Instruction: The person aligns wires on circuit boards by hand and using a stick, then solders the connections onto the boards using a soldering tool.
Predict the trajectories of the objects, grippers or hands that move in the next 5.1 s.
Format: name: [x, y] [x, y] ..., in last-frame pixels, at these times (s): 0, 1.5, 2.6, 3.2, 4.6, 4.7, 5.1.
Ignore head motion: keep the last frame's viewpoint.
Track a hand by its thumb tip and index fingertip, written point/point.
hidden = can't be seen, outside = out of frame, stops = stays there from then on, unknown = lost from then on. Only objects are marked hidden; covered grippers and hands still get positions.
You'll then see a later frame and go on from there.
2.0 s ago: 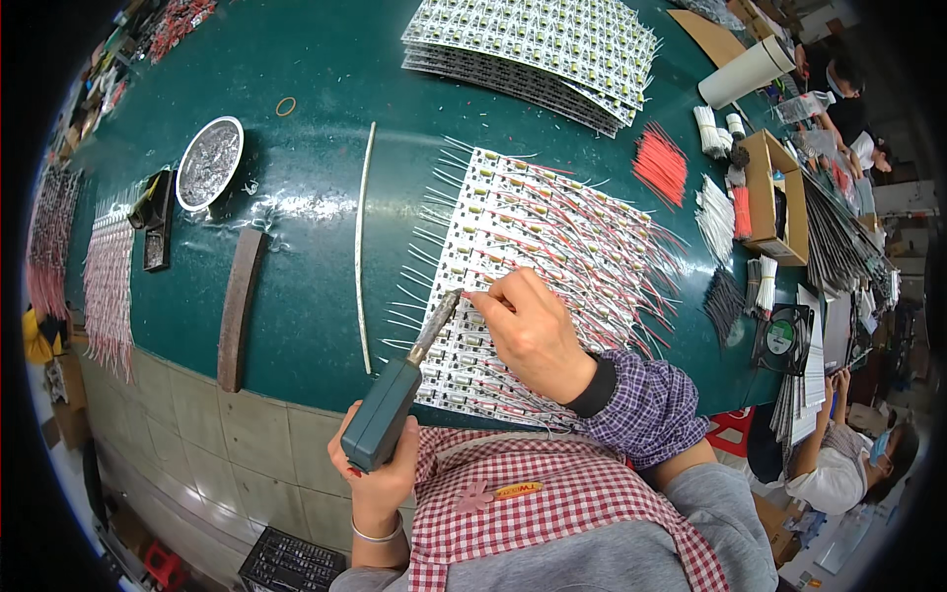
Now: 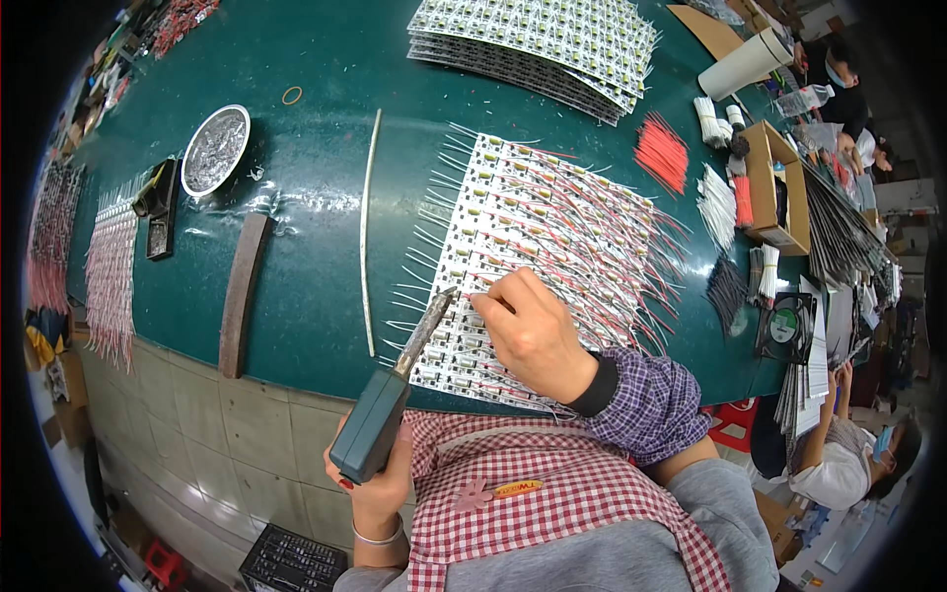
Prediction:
soldering iron with dark green handle: [379, 410] [365, 427] [342, 407] [356, 431] [372, 448] [372, 449] [379, 456]
small bunch of red wires: hidden hidden [654, 146] [463, 346] [457, 337] [456, 338] [454, 355]
left hand: [402, 430]/[384, 413] [387, 447]/[368, 426] [370, 427]/[350, 402] [378, 449]/[354, 428] [395, 470]/[376, 451] [396, 471]/[378, 451] [399, 474]/[384, 462]
right hand: [494, 314]/[477, 299] [484, 333]/[474, 319] [648, 158]/[652, 155] [486, 356]/[470, 348] [482, 356]/[466, 338] [484, 356]/[468, 339] [479, 370]/[461, 360]

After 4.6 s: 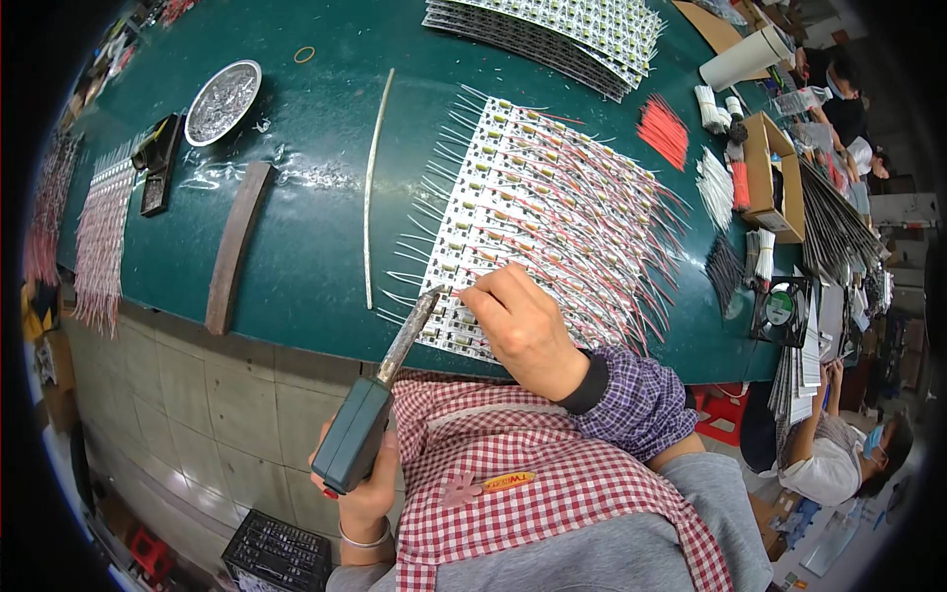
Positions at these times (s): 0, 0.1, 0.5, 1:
small bunch of red wires: [459, 293] [458, 294] [455, 313] hidden
left hand: [386, 441]/[367, 419] [387, 442]/[369, 419] [391, 445]/[375, 430] [394, 444]/[382, 434]
right hand: [484, 315]/[469, 294] [486, 315]/[471, 295] [480, 331]/[463, 317] unknown

